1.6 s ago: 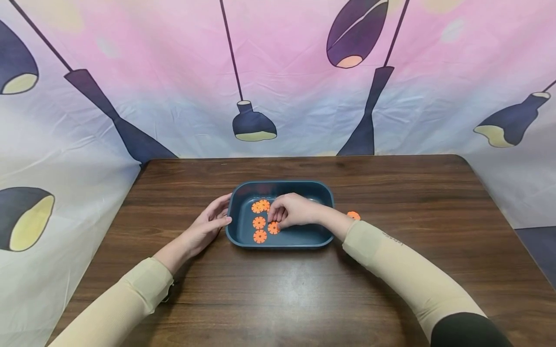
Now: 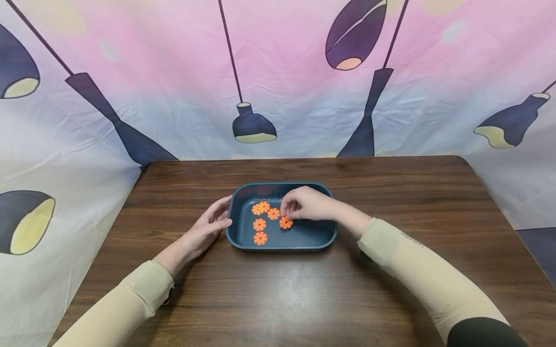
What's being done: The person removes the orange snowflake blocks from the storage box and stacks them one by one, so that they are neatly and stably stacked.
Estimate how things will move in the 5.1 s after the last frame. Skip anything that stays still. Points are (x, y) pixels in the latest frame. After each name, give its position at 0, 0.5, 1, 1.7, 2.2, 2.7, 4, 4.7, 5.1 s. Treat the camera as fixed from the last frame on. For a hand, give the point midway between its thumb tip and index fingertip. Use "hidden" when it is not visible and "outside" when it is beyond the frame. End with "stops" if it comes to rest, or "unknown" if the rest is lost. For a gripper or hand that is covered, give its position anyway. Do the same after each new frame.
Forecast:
orange snowflake block: (286, 223) (301, 210) (327, 204) (353, 210) (354, 217) stops
right hand: (277, 219) (295, 206) (323, 200) (348, 205) (350, 211) (349, 212) (333, 197) (300, 202) (280, 210)

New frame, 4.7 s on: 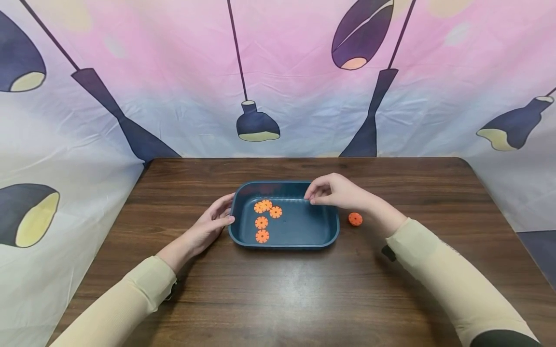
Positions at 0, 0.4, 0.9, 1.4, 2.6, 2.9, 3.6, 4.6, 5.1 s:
orange snowflake block: (262, 236) (262, 236) (262, 236) (262, 236) (262, 236) (262, 236) (270, 231) (314, 199) (342, 200)
right hand: (302, 201) (283, 209) (264, 222) (254, 232) (252, 238) (252, 239) (262, 230) (310, 194) (340, 194)

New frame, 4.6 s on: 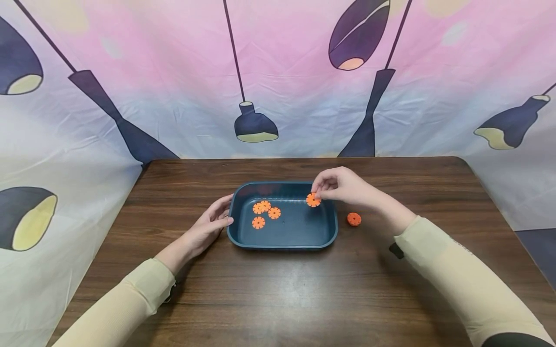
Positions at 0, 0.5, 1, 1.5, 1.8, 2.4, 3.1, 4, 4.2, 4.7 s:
orange snowflake block: (313, 200) (341, 200) (353, 213) stops
right hand: (308, 195) (338, 194) (348, 207) (350, 209) (349, 211) (350, 213) (343, 204) (307, 199) (298, 201) (283, 204)

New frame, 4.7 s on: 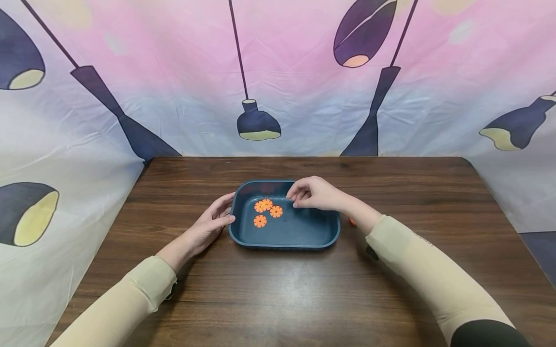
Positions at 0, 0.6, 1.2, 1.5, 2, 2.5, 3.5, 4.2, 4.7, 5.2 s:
orange snowflake block: (276, 211) (276, 211) (276, 211) (276, 211) (278, 215) (279, 215) (287, 215) (313, 200) (335, 199) (353, 208)
right hand: (284, 203) (272, 210) (267, 211) (267, 212) (267, 215) (268, 216) (279, 213) (306, 196) (330, 195) (347, 204)

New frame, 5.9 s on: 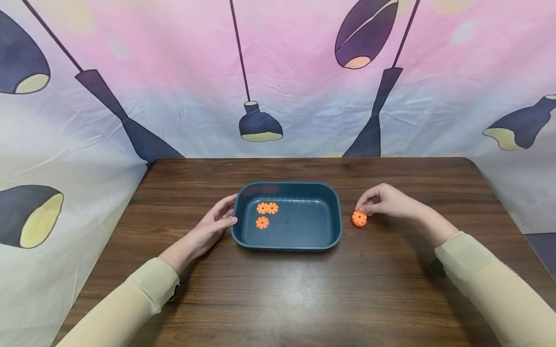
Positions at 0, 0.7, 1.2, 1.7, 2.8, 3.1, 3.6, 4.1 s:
right hand: (353, 211) (352, 213) (351, 209) (338, 195) (278, 204) (268, 209) (257, 216) (254, 220)

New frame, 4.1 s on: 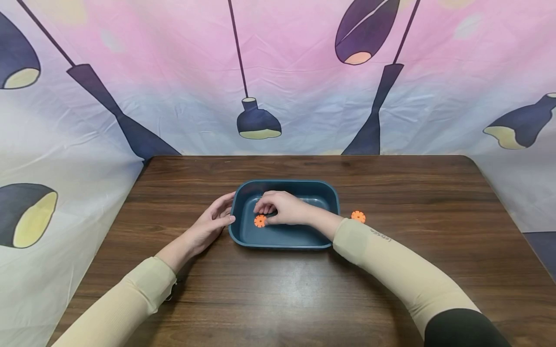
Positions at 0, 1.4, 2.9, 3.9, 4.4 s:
orange snowflake block: (260, 221) (264, 221) (303, 202) (352, 199) (358, 212)
right hand: (252, 218) (255, 223) (296, 199) (348, 195) (354, 205)

